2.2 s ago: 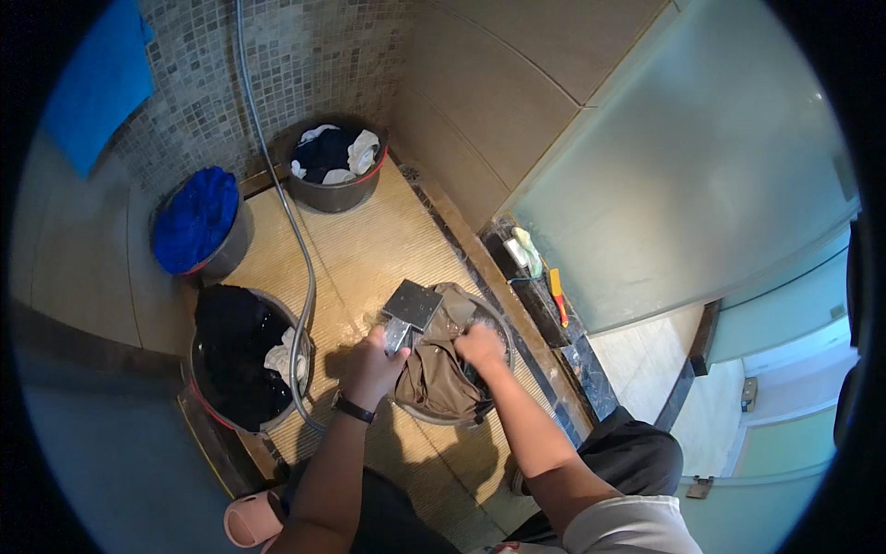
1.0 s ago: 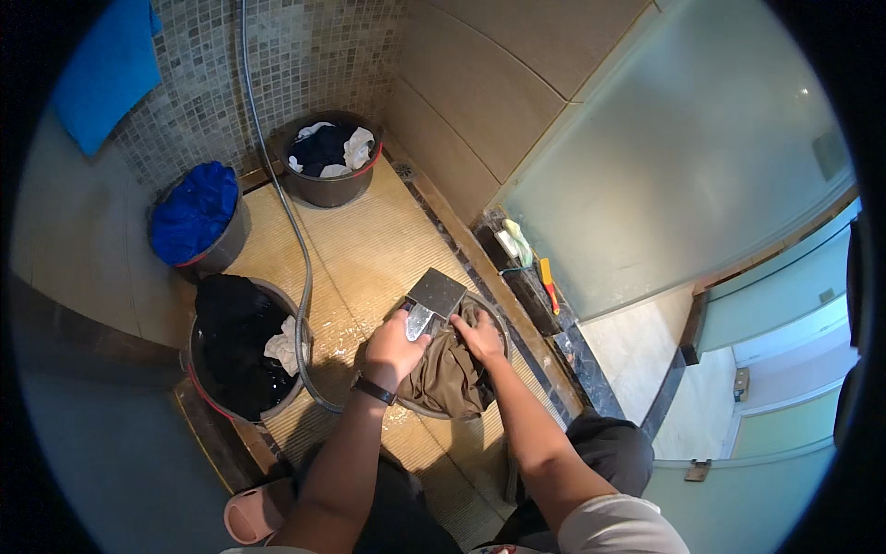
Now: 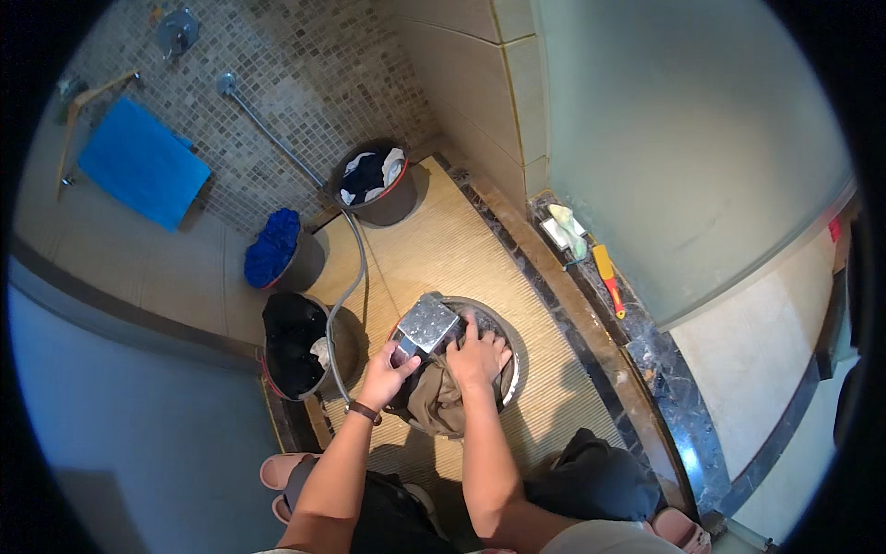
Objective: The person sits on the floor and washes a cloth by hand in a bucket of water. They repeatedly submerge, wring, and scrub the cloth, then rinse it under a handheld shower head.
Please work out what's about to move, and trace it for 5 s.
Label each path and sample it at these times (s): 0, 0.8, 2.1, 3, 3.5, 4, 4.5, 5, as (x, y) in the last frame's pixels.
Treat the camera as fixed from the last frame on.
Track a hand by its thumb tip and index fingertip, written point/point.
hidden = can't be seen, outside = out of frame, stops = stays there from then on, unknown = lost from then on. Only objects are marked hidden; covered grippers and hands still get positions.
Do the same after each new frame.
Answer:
square chrome handheld shower head: (425, 328) (430, 329) (417, 324) (385, 325) (403, 330) (406, 325) (404, 318) (428, 325)
brown cloth garment: (440, 391) (440, 397) (442, 398) (466, 354) (470, 346) (464, 336) (453, 370) (458, 389)
left hand: (415, 361)/(403, 358) (431, 353)/(406, 360) (419, 348)/(407, 363) (395, 352)/(385, 369) (408, 362)/(398, 364) (410, 359)/(400, 359) (413, 353)/(399, 356) (430, 362)/(409, 356)
right hand: (454, 341)/(471, 319) (448, 341)/(465, 336) (435, 351)/(451, 346) (403, 361)/(408, 357) (429, 400)/(427, 374) (434, 380)/(429, 360) (426, 329)/(436, 303) (438, 359)/(449, 336)

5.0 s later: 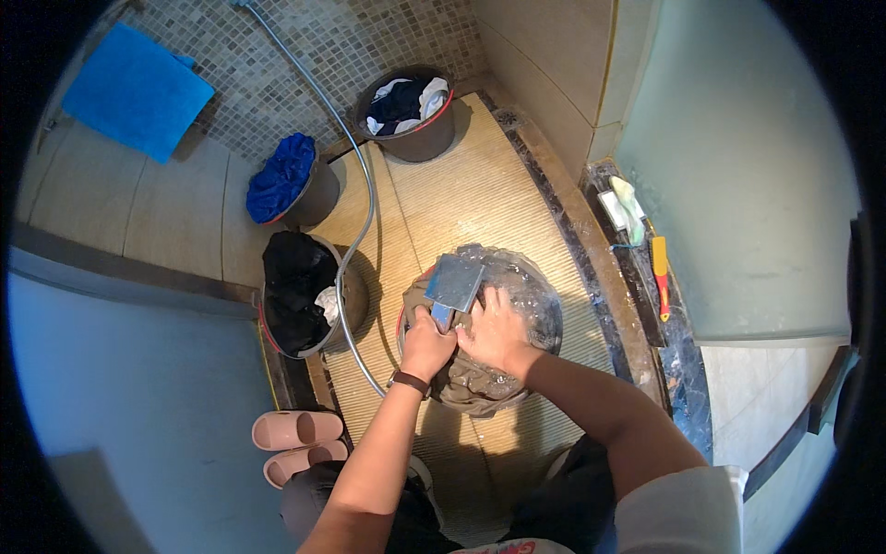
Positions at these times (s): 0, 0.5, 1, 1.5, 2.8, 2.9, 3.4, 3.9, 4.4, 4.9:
square chrome handheld shower head: (453, 287) (429, 278) (441, 284) (456, 281) (451, 285) (457, 279) (430, 276) (451, 296) (445, 291) (456, 298)
brown cloth garment: (478, 364) (481, 339) (472, 359) (487, 351) (486, 360) (488, 355) (494, 339) (507, 335) (484, 349) (496, 344)
left hand: (450, 330)/(427, 318) (443, 314)/(415, 317) (450, 331)/(422, 321) (457, 321)/(436, 312) (450, 334)/(433, 301) (451, 328)/(434, 299) (454, 321)/(429, 304) (453, 338)/(433, 311) (453, 334)/(430, 303) (453, 347)/(433, 311)
right hand: (460, 328)/(475, 302) (478, 269)/(486, 274) (463, 345)/(479, 289) (472, 307)/(489, 279) (470, 353)/(479, 312) (471, 345)/(477, 304) (470, 297)/(474, 266) (467, 367)/(472, 343) (472, 314)/(480, 287) (497, 295)/(520, 285)

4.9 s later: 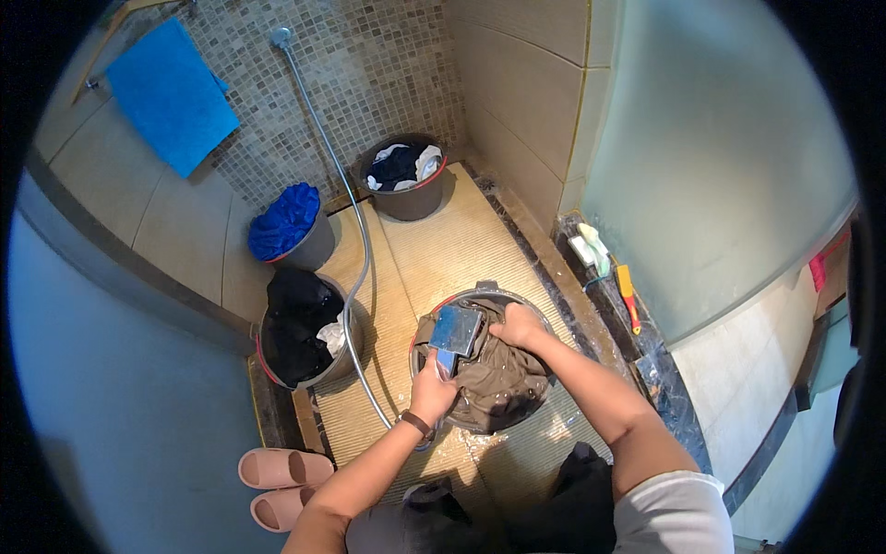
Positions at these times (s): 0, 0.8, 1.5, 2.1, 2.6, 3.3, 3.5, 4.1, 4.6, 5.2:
square chrome handheld shower head: (454, 334) (449, 343) (429, 330) (442, 333) (439, 306) (522, 301) (502, 306) (464, 308) (449, 308) (452, 311)
brown cloth garment: (491, 374) (481, 368) (480, 366) (477, 367) (483, 350) (478, 362) (477, 359) (488, 365) (492, 363) (485, 370)
left hand: (453, 379)/(432, 348) (450, 384)/(431, 350) (439, 371)/(423, 368) (443, 374)/(431, 370) (468, 347)/(444, 351) (493, 321)/(477, 293) (485, 348)/(480, 314) (439, 313)/(442, 303) (465, 309)/(445, 299) (470, 317)/(433, 298)
right hand: (491, 329)/(508, 321) (471, 371)/(494, 343) (484, 339)/(502, 345) (462, 377)/(467, 358) (482, 342)/(494, 328) (527, 302)/(506, 316) (503, 310)/(490, 325) (462, 314)/(457, 330) (473, 318)/(479, 293) (467, 326)/(480, 294)

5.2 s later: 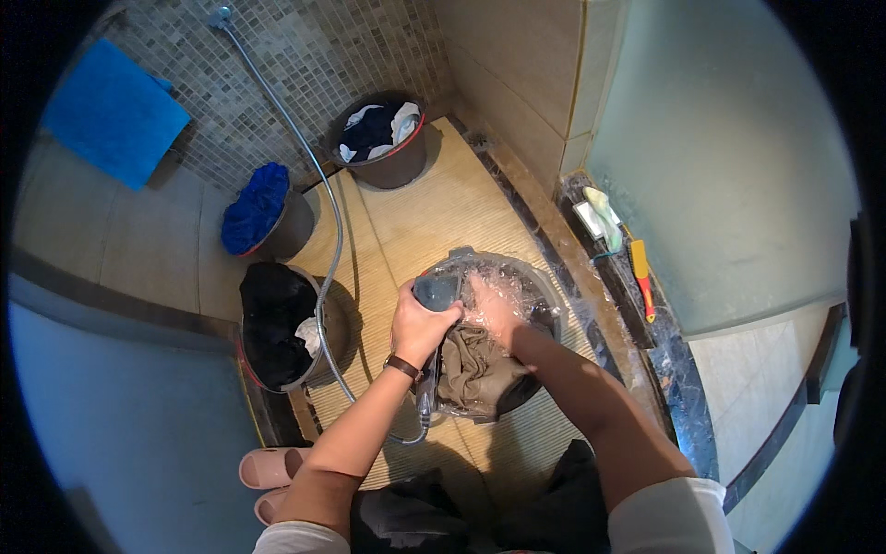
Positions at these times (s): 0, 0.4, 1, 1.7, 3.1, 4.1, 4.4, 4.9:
square chrome handheld shower head: (436, 296) (421, 295) (438, 322) (440, 317) (459, 317) (511, 294) (523, 291) (549, 286)
brown cloth garment: (478, 360) (484, 351) (486, 359) (486, 358) (483, 344) (516, 328) (525, 326) (535, 320)
gray plastic bucket with red handle: (482, 334) (482, 334) (482, 334) (482, 334) (481, 343) (532, 331) (547, 330) (576, 327)
left hand: (456, 305)/(414, 282) (446, 303)/(425, 287) (459, 335)/(429, 309) (461, 328)/(427, 299) (412, 332)/(413, 345) (450, 316)/(444, 323) (462, 309)/(453, 320) (489, 297)/(473, 306)
right hand: (456, 310)/(471, 270) (475, 295)/(486, 283) (467, 354)/(492, 346) (473, 315)/(480, 286) (445, 354)/(470, 301) (497, 331)/(507, 297) (509, 323)/(515, 299) (532, 316)/(532, 301)

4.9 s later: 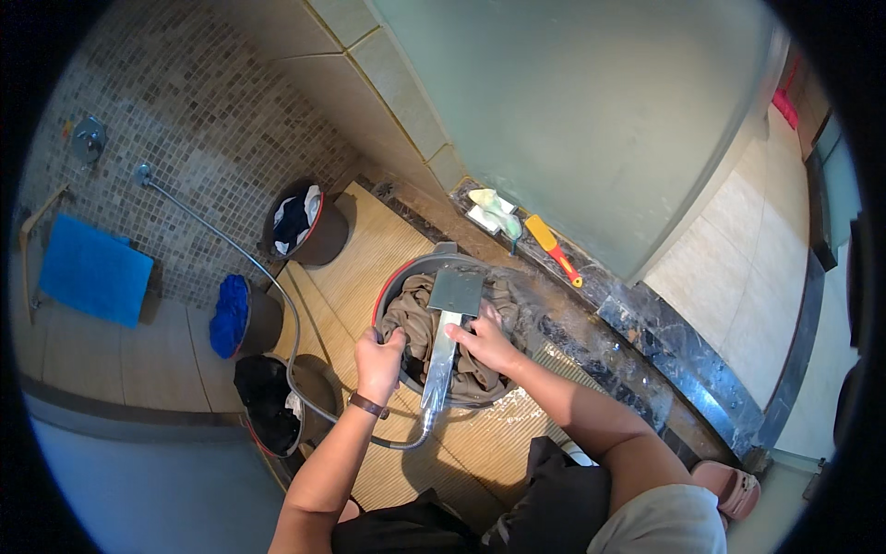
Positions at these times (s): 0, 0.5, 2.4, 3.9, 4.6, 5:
square chrome handheld shower head: (455, 298) (480, 289) (481, 300) (492, 285) (364, 312) (321, 359)
brown cloth garment: (450, 332) (460, 324) (461, 324) (451, 324) (339, 379) (339, 389)
gray plastic bucket with red handle: (451, 330) (469, 324) (456, 324) (433, 333) (350, 372) (337, 393)
left hand: (401, 328)/(394, 340) (417, 317)/(413, 315) (429, 325)/(415, 325) (431, 318)/(416, 332) (340, 367)/(329, 384) (331, 404)/(337, 408)
right hand: (446, 330)/(449, 317) (471, 311)/(470, 324) (472, 321)/(462, 327) (483, 307)/(473, 312) (365, 338)/(361, 353) (324, 379)/(334, 401)

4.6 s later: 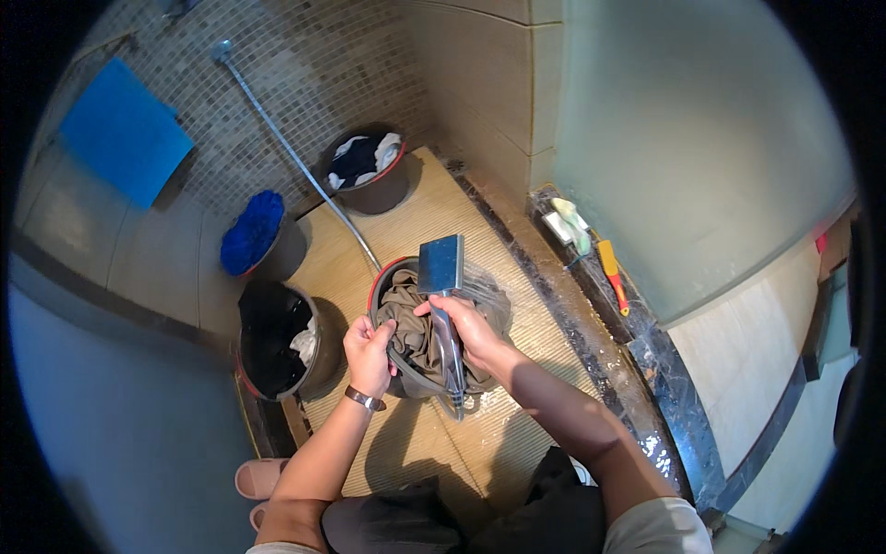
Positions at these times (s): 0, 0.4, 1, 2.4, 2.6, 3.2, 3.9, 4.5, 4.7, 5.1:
square chrome handheld shower head: (442, 271) (379, 305) (400, 351) (421, 300) (425, 302) (410, 321) (398, 344) (396, 347) (401, 351) (393, 348)
brown cloth garment: (429, 330) (406, 342) (416, 318) (416, 318) (416, 318) (417, 342) (412, 379) (424, 381) stops
gray plastic bucket with red handle: (432, 327) (390, 346) (413, 331) stops
left hand: (393, 320)/(375, 335) (358, 357)/(363, 363) (400, 360)/(387, 385) (407, 264)/(410, 287) (413, 262)/(415, 286) (402, 285)/(406, 305) (395, 308)/(396, 339) (389, 311)/(393, 340) (391, 313)/(395, 340) (381, 306)/(387, 328)
right hand: (436, 298)/(421, 312) (376, 327)/(374, 354) (404, 367)/(378, 396) (409, 293)/(397, 298) (414, 284)/(402, 288) (462, 312)/(470, 295) (453, 345)/(470, 337) (433, 345)/(450, 312) (429, 349)/(443, 318) (431, 316)/(446, 317)

